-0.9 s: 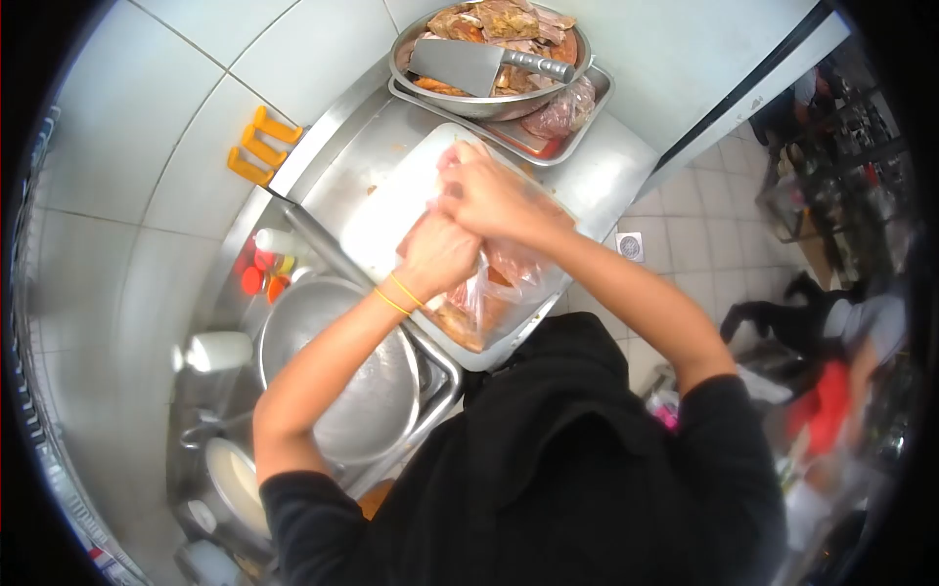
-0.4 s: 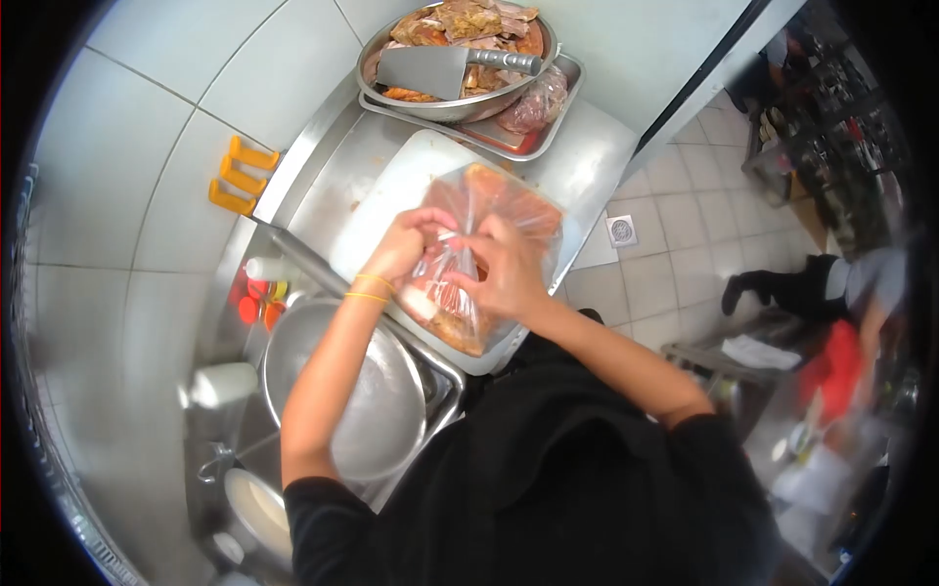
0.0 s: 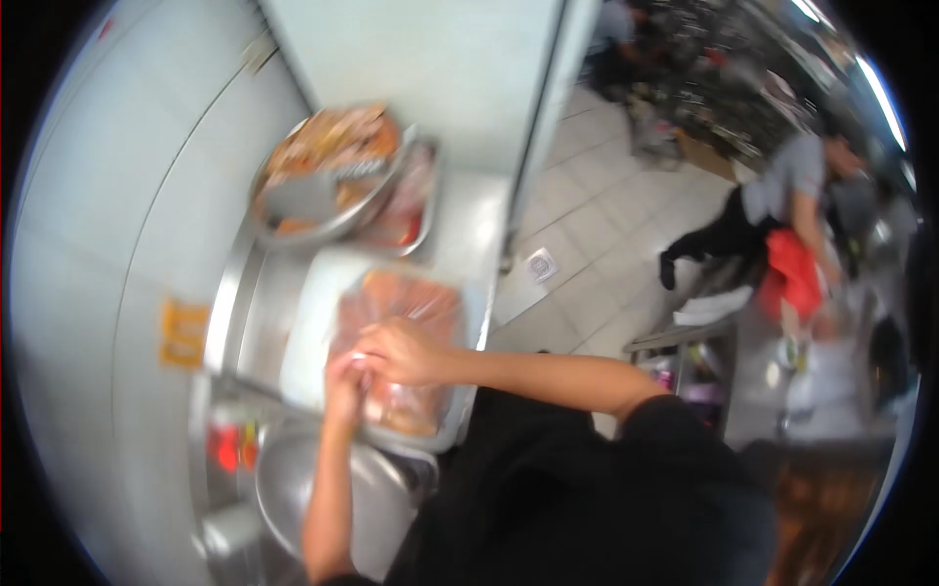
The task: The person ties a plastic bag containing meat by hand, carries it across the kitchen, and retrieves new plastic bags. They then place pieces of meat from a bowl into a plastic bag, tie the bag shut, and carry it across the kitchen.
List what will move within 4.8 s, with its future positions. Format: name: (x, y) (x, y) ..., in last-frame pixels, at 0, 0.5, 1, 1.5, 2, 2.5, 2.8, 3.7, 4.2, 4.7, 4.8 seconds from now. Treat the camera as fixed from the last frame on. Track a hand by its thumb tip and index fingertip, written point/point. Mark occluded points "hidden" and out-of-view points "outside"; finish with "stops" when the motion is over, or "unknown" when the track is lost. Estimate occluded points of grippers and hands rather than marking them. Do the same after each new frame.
clear plastic bag of meat: (399, 349) (408, 350) (400, 356) (389, 359) (387, 360) (395, 350) (406, 345) (578, 171) (615, 135) (727, 122) (741, 126)
left hand: (362, 354)/(370, 341) (362, 352)/(366, 330) (362, 342)/(369, 329) (361, 352)/(356, 329) (352, 351)/(353, 344) (346, 350)/(342, 345) (374, 339)/(372, 338) (562, 163)/(557, 173) (621, 139)/(614, 145) (737, 106)/(729, 101) (750, 111)/(743, 106)
right hand: (366, 364)/(377, 360) (376, 348)/(382, 338) (391, 341)/(376, 326) (372, 344)/(376, 335) (376, 311)/(372, 300) (459, 305)/(444, 277) (586, 293)/(587, 277) (661, 197)/(658, 196) (691, 140)/(688, 139) (730, 146)/(722, 143) (747, 152)/(739, 148)

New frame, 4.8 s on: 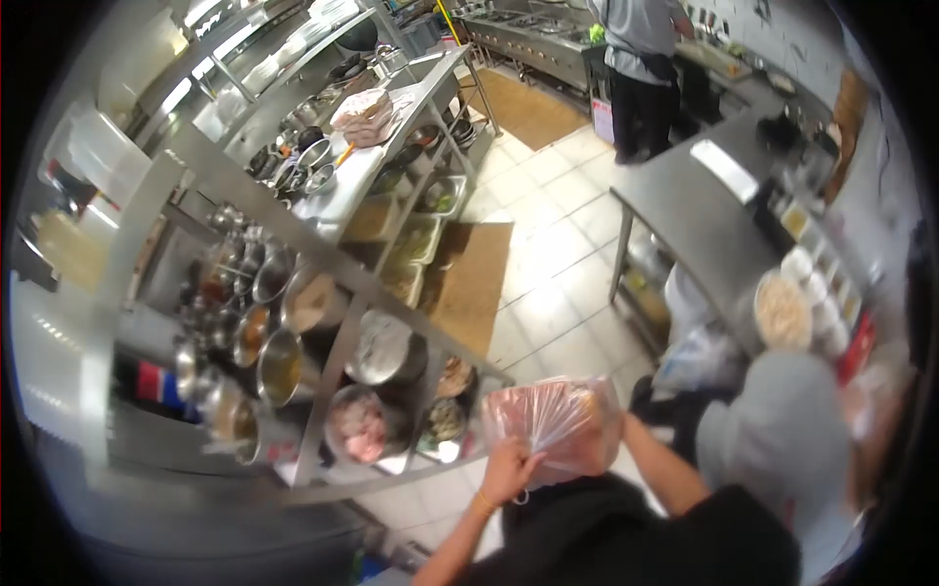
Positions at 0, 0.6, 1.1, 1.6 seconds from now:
clear plastic bag of meat: (553, 428) (555, 224) (402, 77) (353, 87)
left hand: (545, 450)/(526, 460) (545, 195)/(543, 206) (382, 55)/(378, 66) (331, 79)/(325, 84)
right hand: (585, 384)/(568, 391) (585, 209)/(568, 215) (427, 88)/(415, 93) (426, 77)/(424, 83)

